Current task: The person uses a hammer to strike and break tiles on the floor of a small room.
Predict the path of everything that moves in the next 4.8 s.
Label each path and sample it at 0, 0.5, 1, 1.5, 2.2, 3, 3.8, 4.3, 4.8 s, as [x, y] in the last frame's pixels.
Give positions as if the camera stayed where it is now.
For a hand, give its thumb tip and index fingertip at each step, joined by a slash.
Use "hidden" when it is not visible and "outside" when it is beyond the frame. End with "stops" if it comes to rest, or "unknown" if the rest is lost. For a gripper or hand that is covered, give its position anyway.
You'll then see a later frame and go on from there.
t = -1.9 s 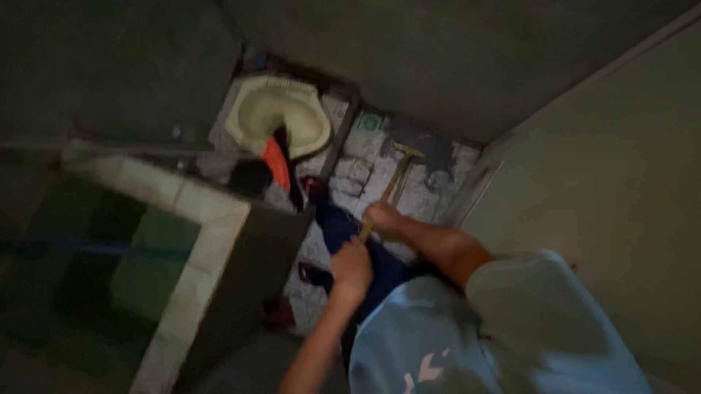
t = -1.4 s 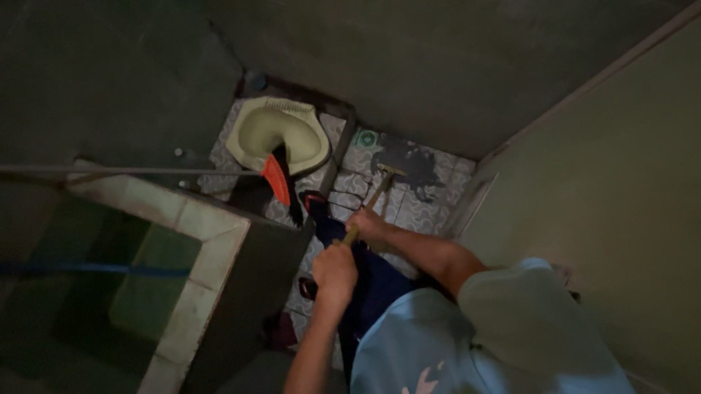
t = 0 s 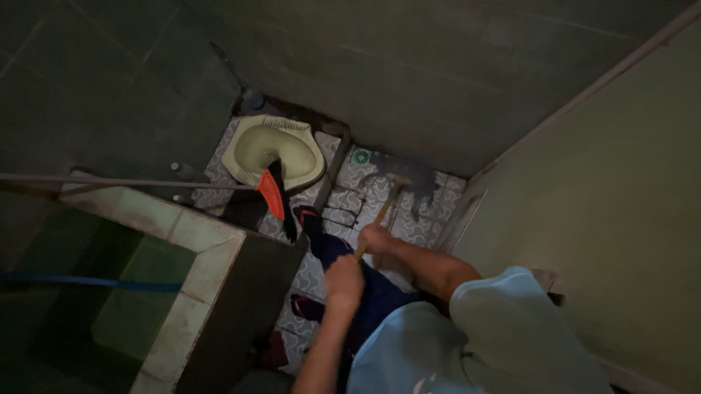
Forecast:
gray string mop with wooden handle: [386, 207] [380, 208] [386, 211] [401, 205] [386, 208] [399, 201] [396, 211] [402, 204] [391, 203]
left hand: [353, 265]/[353, 272] [353, 261]/[354, 265] [339, 241]/[339, 243] [358, 253]/[358, 258] [332, 242]/[326, 248] [349, 253]/[349, 249] [347, 254]/[346, 260] [352, 246]/[352, 250] [348, 253]/[347, 257]
right hand: [360, 251]/[359, 244] [353, 251]/[354, 245] [352, 244]/[357, 240] [366, 241]/[373, 239] [349, 243]/[351, 239] [363, 240]/[366, 234] [359, 242]/[363, 240] [366, 237]/[369, 234] [360, 244]/[361, 238]

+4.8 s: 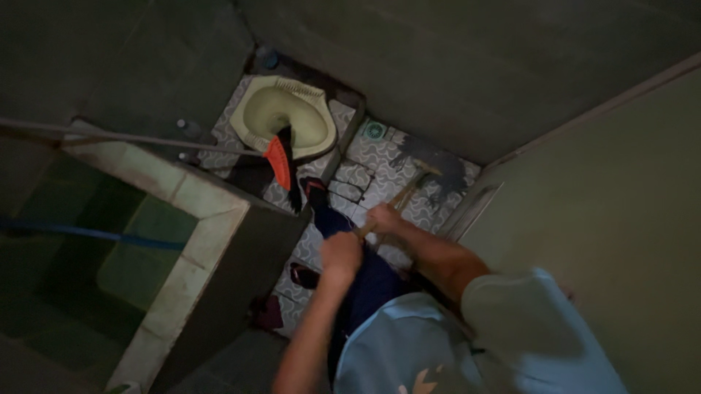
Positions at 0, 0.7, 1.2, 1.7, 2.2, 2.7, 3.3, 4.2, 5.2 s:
gray string mop with wooden handle: [404, 192] [370, 186] [383, 185] [359, 179] [385, 175] [396, 185] [430, 195] [390, 181] [399, 181]
left hand: [355, 240]/[353, 243] [335, 241]/[331, 247] [339, 242]/[334, 236] [339, 241]/[329, 249] [348, 227]/[339, 232] [347, 227]/[341, 230] [370, 234]/[364, 235] [353, 228]/[339, 237] [356, 237]/[345, 249]
right hand: [368, 229]/[369, 223] [340, 225]/[346, 222] [346, 229]/[350, 223] [336, 225]/[340, 221] [352, 217]/[352, 212] [360, 223]/[362, 219] [385, 229]/[388, 227] [355, 217]/[357, 216] [365, 228]/[367, 221]

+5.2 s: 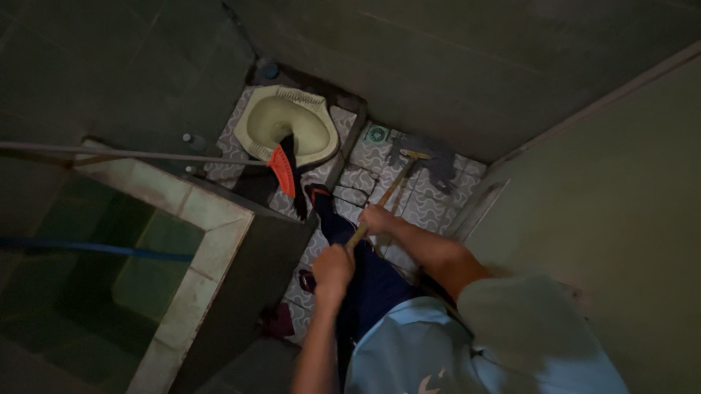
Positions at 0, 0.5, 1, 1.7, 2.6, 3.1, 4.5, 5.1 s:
gray string mop with wooden handle: [393, 185] [411, 192] [413, 201] [402, 197] [384, 192] [391, 179] [382, 183] [402, 189]
left hand: [352, 246]/[342, 258] [353, 235]/[336, 243] [354, 240]/[338, 250] [355, 246]/[338, 250] [339, 232]/[321, 239] [360, 242]/[347, 249] [361, 255]/[362, 262] [357, 239]/[349, 246]
right hand: [362, 233]/[364, 226] [370, 227]/[371, 223] [373, 234]/[374, 228] [365, 231]/[368, 227] [348, 222]/[354, 220] [362, 222]/[365, 220] [362, 227]/[367, 226] [366, 225]/[370, 223]

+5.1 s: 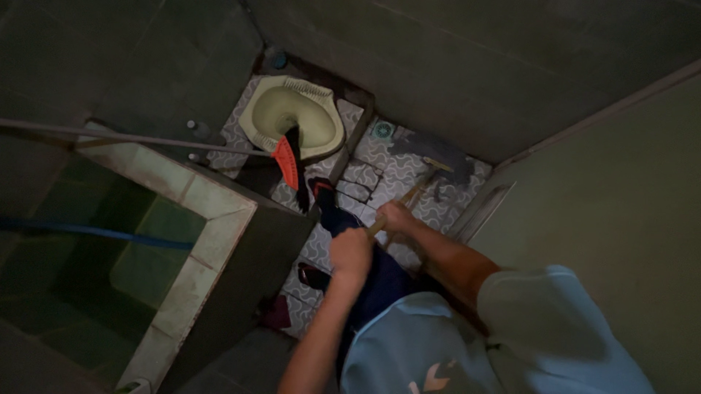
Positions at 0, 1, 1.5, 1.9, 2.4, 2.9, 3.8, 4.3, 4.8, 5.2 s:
gray string mop with wooden handle: [415, 189] [399, 189] [400, 204] [403, 196] [409, 187] [416, 176] [406, 184] [409, 199] [406, 193] [397, 197]
left hand: [369, 238]/[360, 244] [359, 242]/[346, 249] [358, 247]/[357, 252] [370, 252]/[368, 256] [370, 231]/[368, 235] [374, 228]/[371, 233] [368, 241]/[356, 245] [364, 262]/[352, 271] [366, 257]/[354, 266] [358, 252]/[347, 261]
right hand: [376, 224]/[380, 222] [365, 225]/[370, 221] [372, 232]/[376, 227] [378, 228]/[380, 224] [380, 217]/[379, 214] [378, 203]/[384, 204] [375, 212]/[380, 207] [382, 230]/[376, 224] [375, 225]/[377, 223] [369, 228]/[371, 224]

